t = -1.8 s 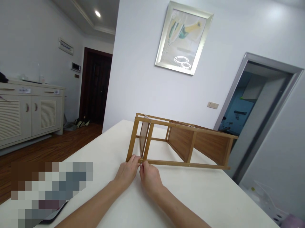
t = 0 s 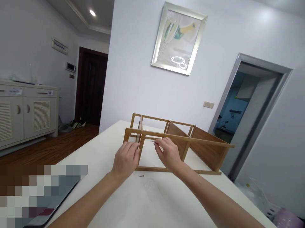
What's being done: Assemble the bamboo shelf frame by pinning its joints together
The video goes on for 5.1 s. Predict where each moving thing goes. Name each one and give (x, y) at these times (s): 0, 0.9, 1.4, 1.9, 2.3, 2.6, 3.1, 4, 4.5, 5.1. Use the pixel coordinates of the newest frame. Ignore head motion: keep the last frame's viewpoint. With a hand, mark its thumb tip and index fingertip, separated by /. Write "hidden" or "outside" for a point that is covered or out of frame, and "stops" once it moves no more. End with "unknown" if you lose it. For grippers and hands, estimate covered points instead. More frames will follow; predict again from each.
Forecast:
silver hex key: (153, 141) (142, 131) (143, 134) (141, 133) (141, 133) (142, 133) (138, 131) (142, 132) stops
left hand: (137, 148)/(140, 144) (140, 132)/(141, 130) stops
right hand: (156, 143)/(154, 145) (144, 133)/(145, 135) (146, 135)/(147, 138) (144, 133)/(143, 135) (144, 133)/(143, 135) (146, 133)/(143, 135) (141, 132)/(144, 136) (146, 130)/(143, 132) (145, 130)/(147, 132) (147, 132)/(149, 134)

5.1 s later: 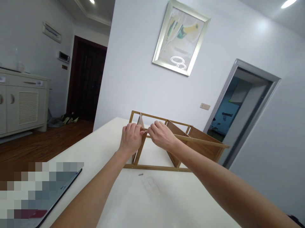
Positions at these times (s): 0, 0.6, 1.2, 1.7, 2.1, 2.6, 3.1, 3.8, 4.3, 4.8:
silver hex key: (146, 130) (147, 131) (148, 130) (149, 130) (164, 176) (181, 193) (192, 212) stops
left hand: (143, 130)/(142, 130) (144, 130)/(142, 129) (144, 130)/(142, 129) (140, 131)/(141, 128) (144, 148)/(146, 143) (163, 206)/(166, 199) (154, 186)/(154, 178) (159, 212)/(159, 216) (143, 167)/(141, 159) (142, 152)/(139, 147)
right hand: (150, 131)/(152, 133) (151, 132)/(152, 135) (150, 132)/(151, 134) (149, 130)/(147, 132) (164, 176)/(161, 178) (180, 194)/(176, 200) (194, 201)/(189, 203) (222, 180)/(219, 177) (213, 164)/(214, 164) (217, 181)/(221, 187)

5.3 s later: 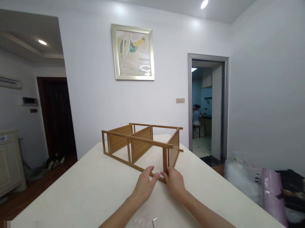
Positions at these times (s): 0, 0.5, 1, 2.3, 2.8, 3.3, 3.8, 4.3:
bamboo shelf frame: (141, 146) (136, 148) (133, 151) (140, 147) (134, 147) (134, 149) (133, 152) (140, 152)
left hand: (157, 173)/(154, 167) (145, 171)/(143, 173) (136, 180)/(134, 181) (106, 166)/(103, 169) (139, 167)/(137, 168) (126, 169)/(122, 177) (118, 179)/(112, 188) (102, 175)/(96, 183)
right hand: (165, 172)/(167, 174) (161, 172)/(157, 172) (177, 159)/(179, 149) (157, 180)/(159, 175) (135, 174)/(137, 171) (120, 186)/(122, 177) (154, 159)/(156, 152) (153, 162)/(152, 163)

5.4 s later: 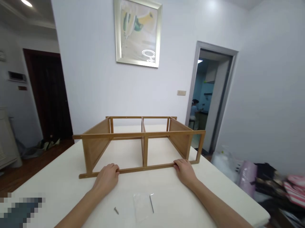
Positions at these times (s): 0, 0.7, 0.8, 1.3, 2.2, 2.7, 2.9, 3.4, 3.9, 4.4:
bamboo shelf frame: (144, 142) (143, 144) (144, 144) (145, 130) (148, 135) (147, 134) (146, 135) (145, 139) stops
left hand: (116, 171)/(118, 172) (116, 174)/(117, 177) (116, 173)/(116, 178) (115, 157)/(109, 158) (113, 129)/(100, 131) (116, 118)/(106, 120) (117, 116)/(107, 118) (118, 113)/(109, 115) (119, 112)/(110, 115) (119, 161)/(121, 158)
right hand: (176, 164)/(174, 164) (178, 167)/(177, 166) (178, 166)/(179, 166) (187, 148)/(189, 150) (196, 125)/(196, 129) (194, 116)/(193, 119) (192, 114)/(190, 117) (189, 113)/(187, 114) (188, 112)/(186, 113) (180, 150)/(175, 150)

